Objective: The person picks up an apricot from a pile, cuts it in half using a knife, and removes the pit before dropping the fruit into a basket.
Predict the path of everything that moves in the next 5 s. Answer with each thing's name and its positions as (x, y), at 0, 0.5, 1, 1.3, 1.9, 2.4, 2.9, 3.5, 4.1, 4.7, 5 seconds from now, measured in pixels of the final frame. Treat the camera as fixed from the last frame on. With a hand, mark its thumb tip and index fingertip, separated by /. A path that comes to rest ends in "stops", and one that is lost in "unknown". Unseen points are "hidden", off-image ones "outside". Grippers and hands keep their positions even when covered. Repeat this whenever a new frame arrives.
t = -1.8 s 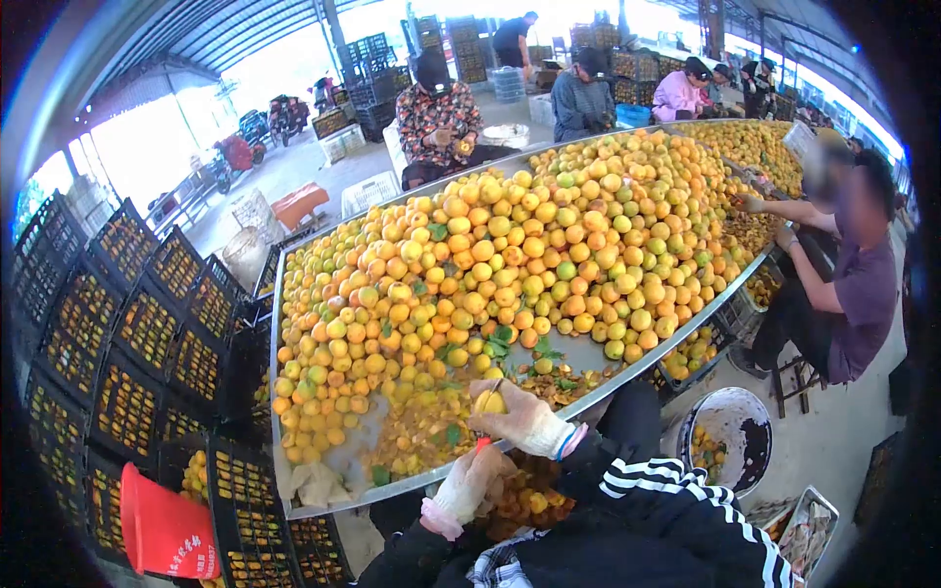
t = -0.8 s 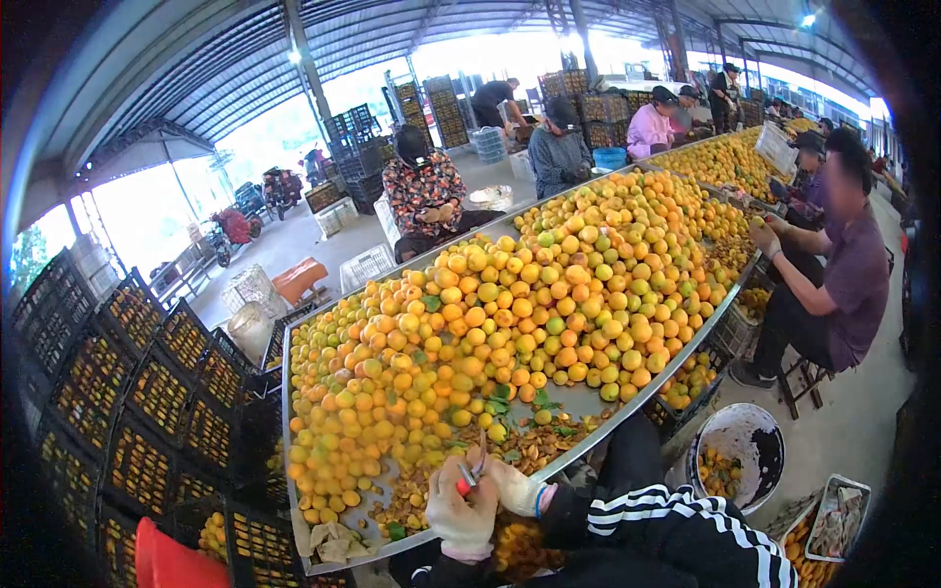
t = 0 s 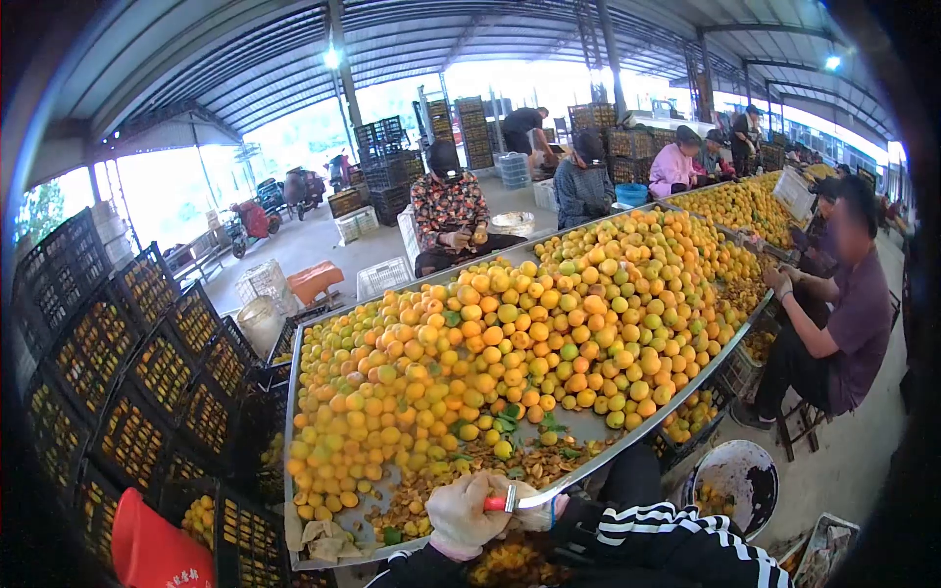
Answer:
red-handled curved knife: (512, 503) (393, 445) (418, 470) (450, 467) (415, 516) (425, 539) (454, 507) (417, 482) (359, 473) (423, 446) (392, 448)
yellow apricot: hidden (463, 483) (457, 506) (482, 504) (494, 497) (498, 501) (498, 492) (490, 487) hidden hidden hidden
left hand: (504, 494)/(491, 487) (437, 461)/(456, 462) (443, 484)/(465, 486) (460, 478)/(461, 477) (445, 516)/(452, 507) (473, 536)/(472, 513) (483, 507)/(486, 494) (461, 482)/(462, 471) (390, 481)/(389, 479) (420, 459)/(415, 454) (408, 466)/(406, 461)
right hand: (491, 493)/(479, 492) (480, 462)/(467, 485) (485, 505)/(479, 504) (486, 480)/(469, 485) (491, 468)/(469, 499) (486, 472)/(465, 499) (491, 462)/(473, 488) (489, 461)/(474, 483) (483, 536)/(476, 532) (496, 523)/(495, 521) (494, 500)/(487, 500)

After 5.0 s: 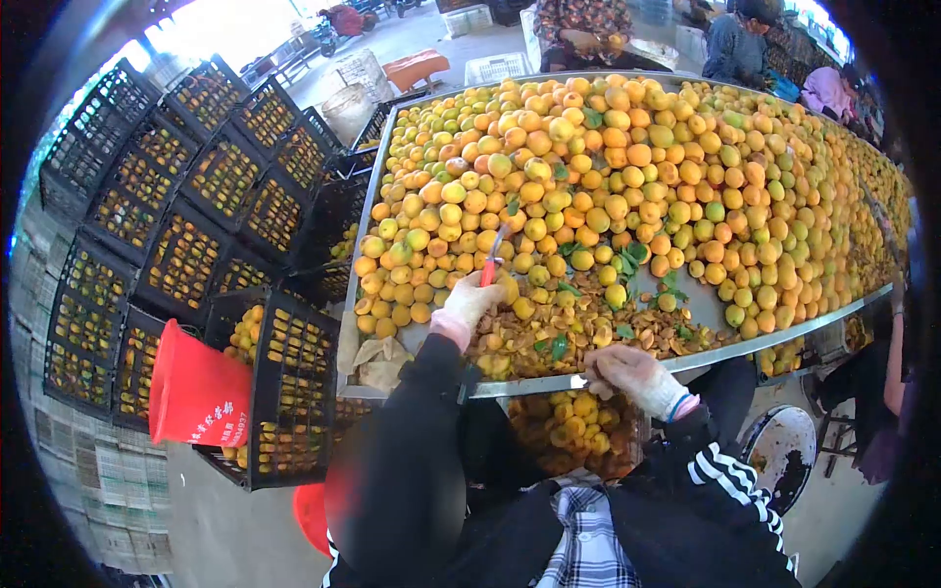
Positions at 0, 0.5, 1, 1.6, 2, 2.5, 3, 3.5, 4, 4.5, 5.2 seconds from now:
red-handled curved knife: (491, 262) (558, 302) (588, 355) (603, 353) (604, 360) (601, 350) (607, 365) (596, 369) (586, 374) (586, 378) (595, 383)
yellow-green apricot: (504, 291) (588, 333) (628, 340) (621, 345) (617, 347) (637, 328) (630, 334) (634, 339) (621, 348) (620, 354) (629, 361)
left hand: (506, 290)/(504, 282) (571, 331)/(571, 323) (592, 378)/(586, 366) (608, 379)/(594, 365) (611, 375)/(591, 363) (612, 374)/(617, 381) (612, 382)/(594, 372) (603, 382)/(586, 365) (590, 384)/(579, 362) (592, 387)/(579, 371) (600, 396)/(598, 379)
right hand: (600, 368)/(589, 363) (598, 328)/(580, 314) (644, 334)/(618, 325) (611, 347)/(619, 324) (637, 324)/(610, 328) (655, 304)/(626, 310) (657, 306)/(615, 316) (623, 339)/(608, 328) (605, 359)/(599, 324) (599, 363)/(604, 324) (603, 378)/(618, 336)

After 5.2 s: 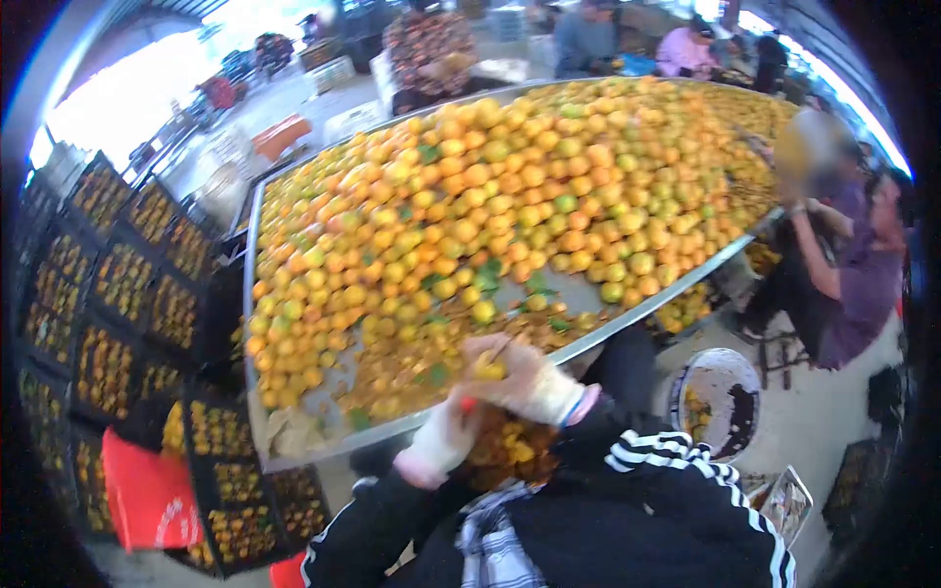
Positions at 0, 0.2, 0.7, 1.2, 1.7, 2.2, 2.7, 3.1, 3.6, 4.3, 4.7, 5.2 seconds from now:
red-handled curved knife: (470, 397) (471, 404) (444, 380) (487, 416) (477, 396) (413, 303) (464, 347) (376, 383) (405, 417) (460, 436) (410, 397) (405, 402)
yellow-green apricot: (490, 367) (494, 376) (498, 353) (482, 396) (479, 371) (476, 345) (487, 376) (476, 374) (480, 390) (478, 364) (477, 350) (481, 374)
left hand: (479, 407)/(474, 392) (480, 410)/(478, 397) (469, 392)/(452, 364) (501, 403)/(487, 377) (492, 391)/(482, 361) (425, 316)/(463, 322) (464, 363)/(467, 353) (430, 383)/(438, 371) (456, 416)/(462, 396) (485, 420)/(493, 402) (464, 388)/(460, 368) (467, 391)/(467, 374)
right hand: (467, 390)/(474, 349) (478, 397)/(482, 356) (499, 369)/(482, 356) (459, 414)/(449, 356) (451, 384)/(443, 362) (504, 326)/(486, 334) (488, 343)/(464, 351) (481, 339)/(452, 360) (470, 385)/(460, 377) (469, 379)/(468, 376) (478, 348)/(466, 323) (461, 371)/(458, 355)

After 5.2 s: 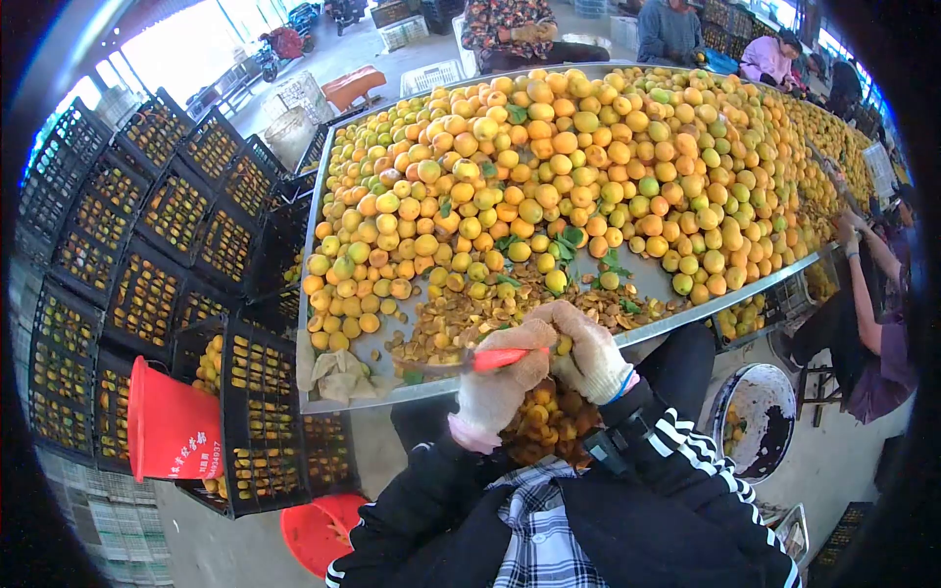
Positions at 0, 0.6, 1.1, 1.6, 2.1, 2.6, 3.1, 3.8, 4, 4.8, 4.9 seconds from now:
red-handled curved knife: (478, 360) (478, 359) (505, 366) (511, 379) (452, 346) (394, 297) (331, 307) (380, 299) (401, 296) (487, 331) (489, 328)
yellow-green apricot: (560, 343) (553, 341) (544, 338) (542, 340) (540, 342) hidden hidden hidden hidden hidden hidden
orange apricot: hidden hidden hidden hidden hidden hidden hidden hidden hidden (523, 332) (548, 318)
left hand: (544, 357)/(547, 340) (537, 360)/(535, 336) (536, 366)/(532, 346) (538, 377)/(539, 354) (512, 339)/(505, 331) (402, 301)/(402, 305) (338, 314)/(331, 311) (384, 313)/(377, 307) (408, 307)/(401, 302) (497, 345)/(494, 329) (500, 355)/(503, 343)
right hand: (542, 336)/(539, 319) (547, 347)/(541, 324) (539, 350)/(536, 329) (532, 360)/(531, 330) (527, 356)/(529, 333) (516, 399)/(501, 386) (529, 387)/(521, 381) (526, 387)/(514, 386) (528, 391)/(516, 389) (535, 326)/(516, 310) (572, 308)/(535, 305)

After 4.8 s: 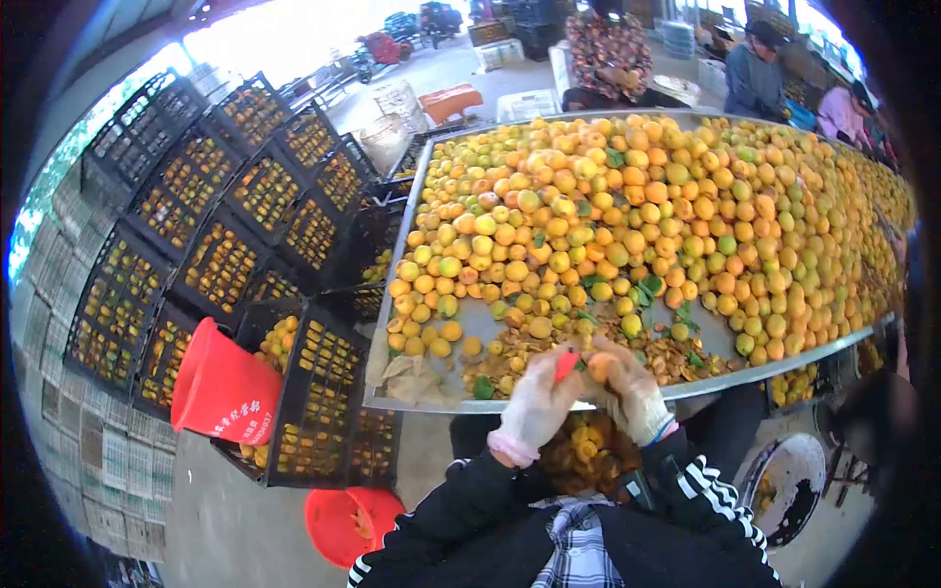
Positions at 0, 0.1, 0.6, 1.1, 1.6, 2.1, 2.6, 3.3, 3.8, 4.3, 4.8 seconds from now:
red-handled curved knife: (568, 362) (570, 359) (604, 394) (604, 398) (597, 398) (594, 399) (593, 409) (600, 379) (591, 375) (548, 366) (554, 382)
orange apricot: (600, 367) (624, 359) (637, 368) (637, 376) (630, 374) (624, 376) (628, 384) (621, 387) (627, 402) (636, 395) (617, 385)
left hand: (575, 375)/(573, 360) (576, 385)/(581, 374) (604, 411)/(598, 414) (606, 411)/(596, 407) (602, 411)/(589, 403) (597, 411)/(584, 405) (599, 421)/(593, 398) (612, 393)/(613, 362) (598, 405)/(607, 389) (590, 385)/(599, 371) (594, 385)/(594, 370)
right hand: (612, 363)/(596, 347) (647, 352)/(614, 344) (674, 352)/(620, 351) (646, 371)/(622, 361) (622, 392)/(620, 350) (618, 383)/(623, 337) (610, 390)/(614, 363) (637, 388)/(618, 386) (659, 383)/(625, 371) (624, 391)/(616, 382) (600, 385)/(601, 367)

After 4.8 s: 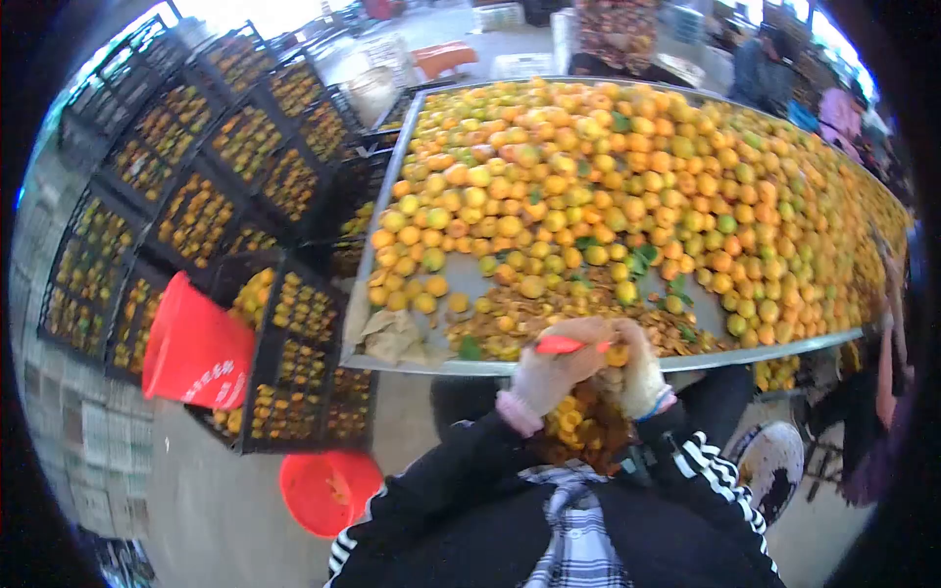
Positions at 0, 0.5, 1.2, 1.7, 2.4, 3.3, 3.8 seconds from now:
red-handled curved knife: (556, 345) (456, 264) (455, 266) (576, 297) (600, 351) (602, 336) (593, 360)
left hand: (599, 351)/(599, 335) (455, 279)/(454, 272) (451, 282)/(449, 271) (587, 335)/(589, 324) (603, 372)/(594, 368) (602, 366)/(602, 375) (599, 374)/(581, 366)
right hand: (599, 351)/(600, 333) (592, 404)/(589, 401) (605, 376)/(596, 374) (627, 309)/(601, 309) (659, 296)/(602, 310) (652, 286)/(604, 302) (664, 297)/(600, 307)

